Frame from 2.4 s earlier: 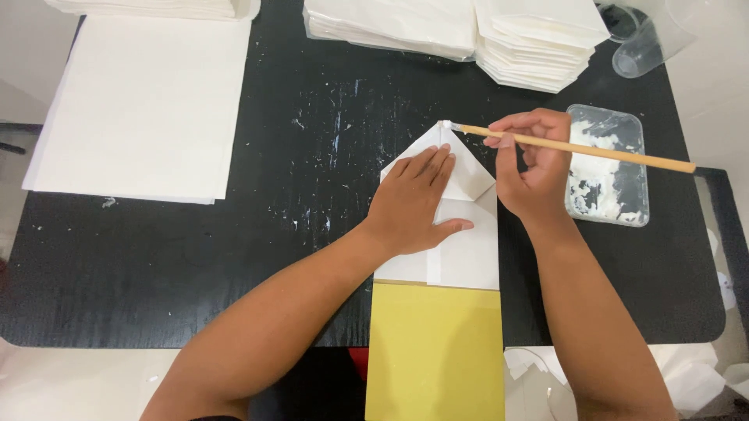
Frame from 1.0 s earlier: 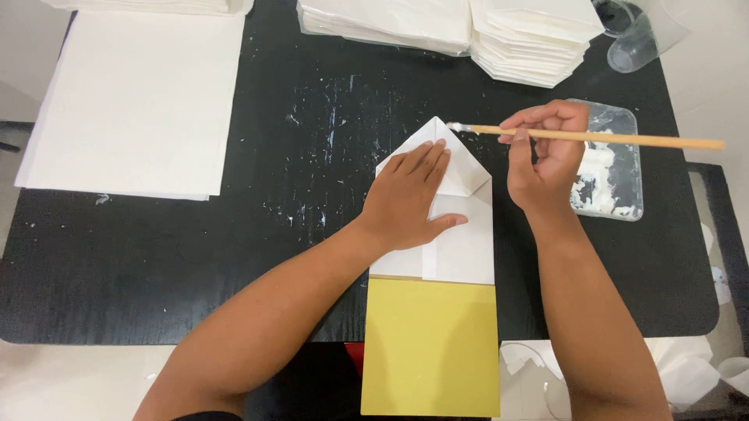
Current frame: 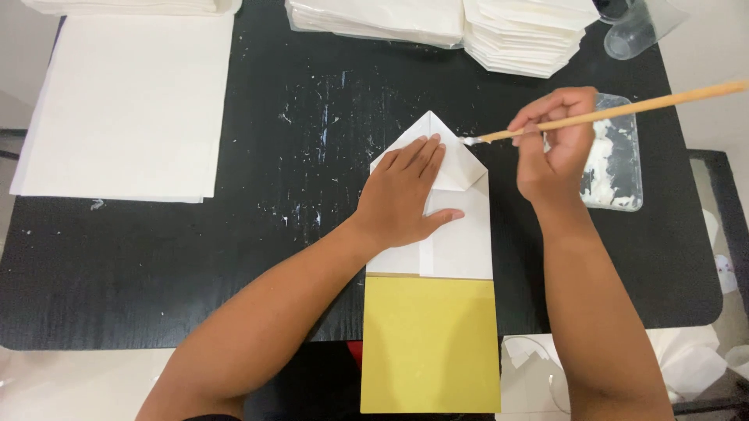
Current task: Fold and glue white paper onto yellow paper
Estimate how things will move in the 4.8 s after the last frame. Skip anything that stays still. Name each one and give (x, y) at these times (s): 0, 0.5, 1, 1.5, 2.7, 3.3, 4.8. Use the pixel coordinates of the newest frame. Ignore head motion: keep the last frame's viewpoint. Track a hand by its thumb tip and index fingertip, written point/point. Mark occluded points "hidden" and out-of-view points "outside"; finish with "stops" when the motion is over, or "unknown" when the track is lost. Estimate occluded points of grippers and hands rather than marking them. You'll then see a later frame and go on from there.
wooden glue brush: (605, 113) (599, 120) (617, 110) (717, 96) (646, 99) (634, 107) (634, 107)
left hand: (460, 214)/(441, 149) (459, 214)/(440, 150) (446, 197)/(436, 156) (443, 203)/(440, 154) (427, 177)/(415, 140) (425, 171)/(401, 120) (423, 183)/(421, 160)
right hand: (531, 122)/(544, 110) (536, 120)/(552, 106) (546, 121)/(566, 99) (689, 101)/(733, 79) (602, 95)/(598, 92) (440, 173)/(459, 135) (434, 170)/(433, 163)

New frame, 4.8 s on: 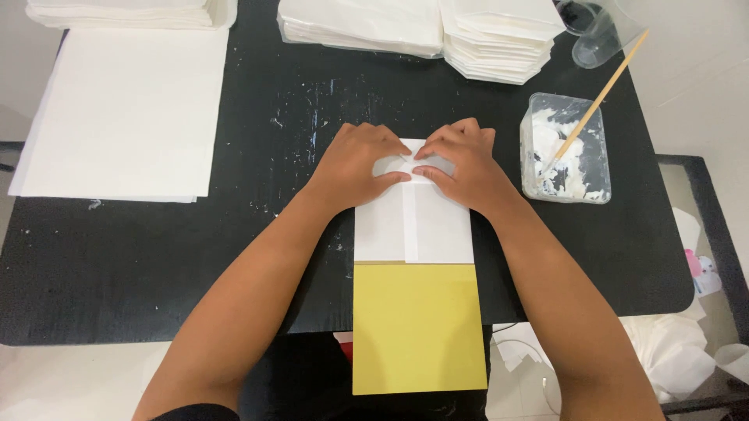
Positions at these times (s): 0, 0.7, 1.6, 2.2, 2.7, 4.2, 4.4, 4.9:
right hand: (418, 168)/(417, 162) (428, 167)/(421, 159) (427, 171)/(417, 165) (416, 175)/(413, 169) (431, 165)/(427, 162) (425, 176)/(424, 158) (418, 185)/(417, 163) (425, 181)/(424, 173)

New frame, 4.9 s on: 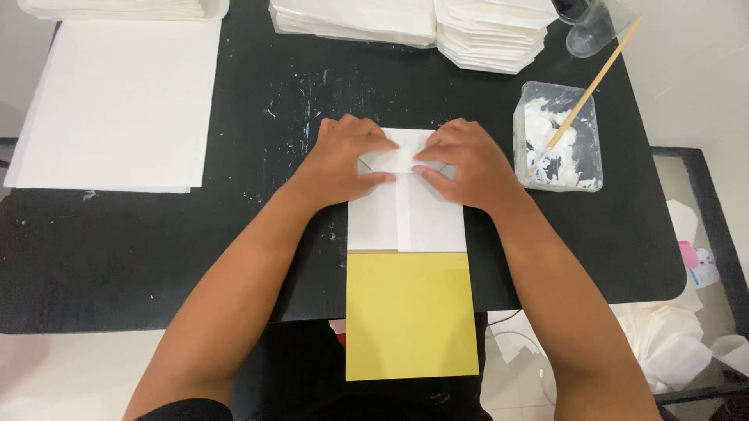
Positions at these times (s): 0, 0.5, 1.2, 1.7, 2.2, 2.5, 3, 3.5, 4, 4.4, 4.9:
folded white paper bag: (405, 191) (405, 190) (424, 205) (543, 76) (473, 70) (458, 75) (593, 45) (575, 56) outside outside outside
yellow cardboard template: (407, 257) (407, 257) (406, 279) (442, 86) (384, 72) (366, 79) (253, 61) (227, 24) (238, 30) (240, 39) (248, 40)
left hand: (397, 179)/(396, 155) (380, 167)/(376, 125) (400, 144)/(395, 105) (361, 119)/(356, 80) (286, 89)/(273, 49) (271, 88)/(264, 72) (138, 79)/(114, 47) (143, 88)/(134, 71) (137, 99)/(137, 105) (143, 104)/(138, 107) (149, 104)/(140, 109)
right hand: (417, 170)/(416, 162) (422, 171)/(421, 130) (447, 142)/(443, 130) (644, 76)/(637, 89) (562, 87)/(557, 96) (539, 86)/(535, 99) (683, 80)/(666, 91) (663, 99)/(647, 92) (664, 14)/outside (500, 15)/outside (482, 26)/(507, 11)

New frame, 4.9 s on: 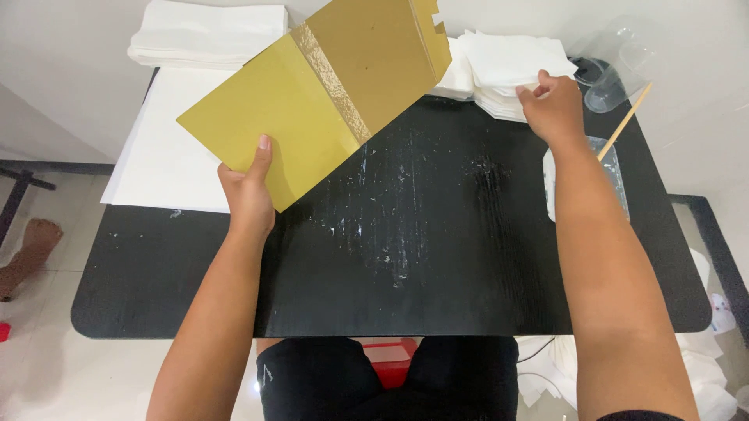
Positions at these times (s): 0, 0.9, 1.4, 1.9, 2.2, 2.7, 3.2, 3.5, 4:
yellow cardboard template: (325, 91) (411, 146) (469, 233) (448, 238) (438, 241) stops
white paper sheet: (170, 146) (170, 146) (170, 146) (170, 146) (170, 146) (170, 146) (171, 124) (169, 124) (121, 119)
left hand: (263, 140)/(241, 144) (333, 169)/(318, 171) (292, 255)/(290, 222) (235, 200)/(252, 191) (229, 178)/(232, 150) (225, 183)/(231, 161) (227, 181)/(231, 175) (224, 179)/(229, 172) (135, 155)/(162, 142)
right hand: (521, 87)/(540, 75) (465, 242)/(459, 202) (520, 250)/(505, 224) (477, 246)/(506, 215) (444, 217)/(460, 175) (271, 86)/(267, 60) (280, 77)/(272, 73) (269, 52)/(263, 61) (260, 60)/(249, 42)

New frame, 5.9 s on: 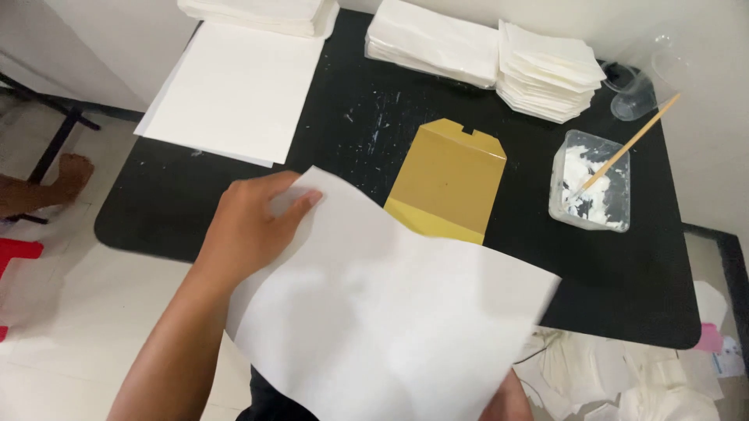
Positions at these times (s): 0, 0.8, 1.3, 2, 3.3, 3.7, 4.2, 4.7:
yellow cardboard template: (435, 218) (435, 218) (410, 209) (284, 136) (397, 183) (406, 195) stops
white paper sheet: (392, 316) (514, 193) (572, 242) (498, 164) (459, 146) (414, 139) stops
left hand: (313, 194)/(312, 196) (438, 83)/(439, 81) (439, 132)/(439, 122) (252, 20)/(253, 26) (390, 76)/(388, 80) (410, 99)/(404, 104) (407, 110)/(401, 113) (407, 110)/(402, 112)
right hand: (470, 392)/(469, 341) (589, 260)/(602, 239) (629, 323)/(639, 315) (526, 179)/(537, 159) (482, 147)/(490, 128) (471, 144)/(479, 124) stops

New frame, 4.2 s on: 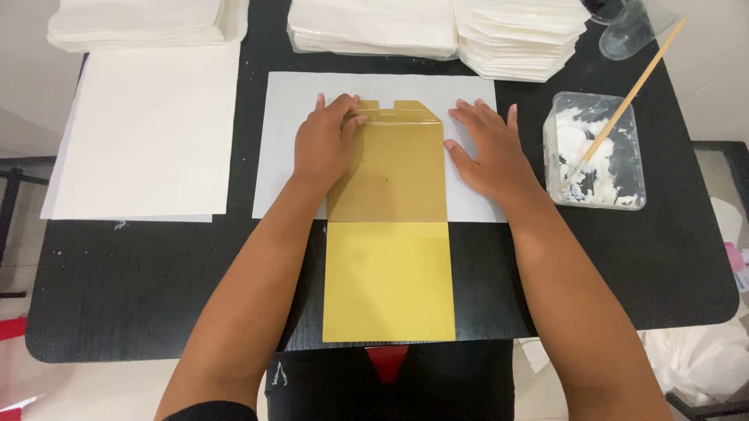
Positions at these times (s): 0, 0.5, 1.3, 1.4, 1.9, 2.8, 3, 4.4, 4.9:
left hand: (363, 118)/(357, 122) (363, 119)/(358, 121) (364, 126)/(360, 113) (362, 128)/(359, 112) (391, 134)/(383, 113) (402, 160)/(395, 124) (401, 161)/(396, 124) (396, 162)/(394, 125) (381, 160)/(393, 129)
right hand: (447, 142)/(449, 113) (446, 142)/(449, 114) (438, 149)/(448, 115) (438, 149)/(448, 115) (437, 149)/(449, 115) (450, 140)/(469, 112) (447, 144)/(465, 118) (479, 133)/(494, 110) (399, 135)/(401, 101)

